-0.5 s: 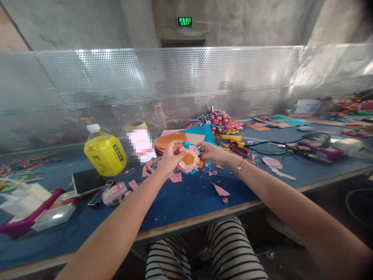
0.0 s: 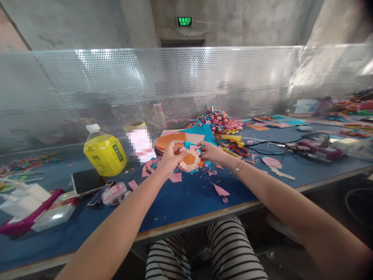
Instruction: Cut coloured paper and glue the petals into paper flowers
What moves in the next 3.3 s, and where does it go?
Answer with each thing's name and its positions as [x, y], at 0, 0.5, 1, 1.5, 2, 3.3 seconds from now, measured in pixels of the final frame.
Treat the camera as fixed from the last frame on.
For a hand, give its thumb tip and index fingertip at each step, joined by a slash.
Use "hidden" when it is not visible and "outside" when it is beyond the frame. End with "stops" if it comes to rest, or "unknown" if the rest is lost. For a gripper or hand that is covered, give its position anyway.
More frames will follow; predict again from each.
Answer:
orange, pink and blue paper flower: [190, 158] [191, 158] [188, 157] [187, 156] [187, 155] [184, 146]
left hand: [190, 151]/[183, 144] [191, 152]/[184, 145] [187, 151]/[181, 145] [184, 150]/[178, 146] [185, 148]/[177, 145] [181, 152]/[185, 154]
right hand: [199, 159]/[196, 149] [200, 159]/[197, 149] [198, 157]/[195, 148] [202, 155]/[193, 146] [199, 153]/[194, 144] [194, 151]/[187, 152]

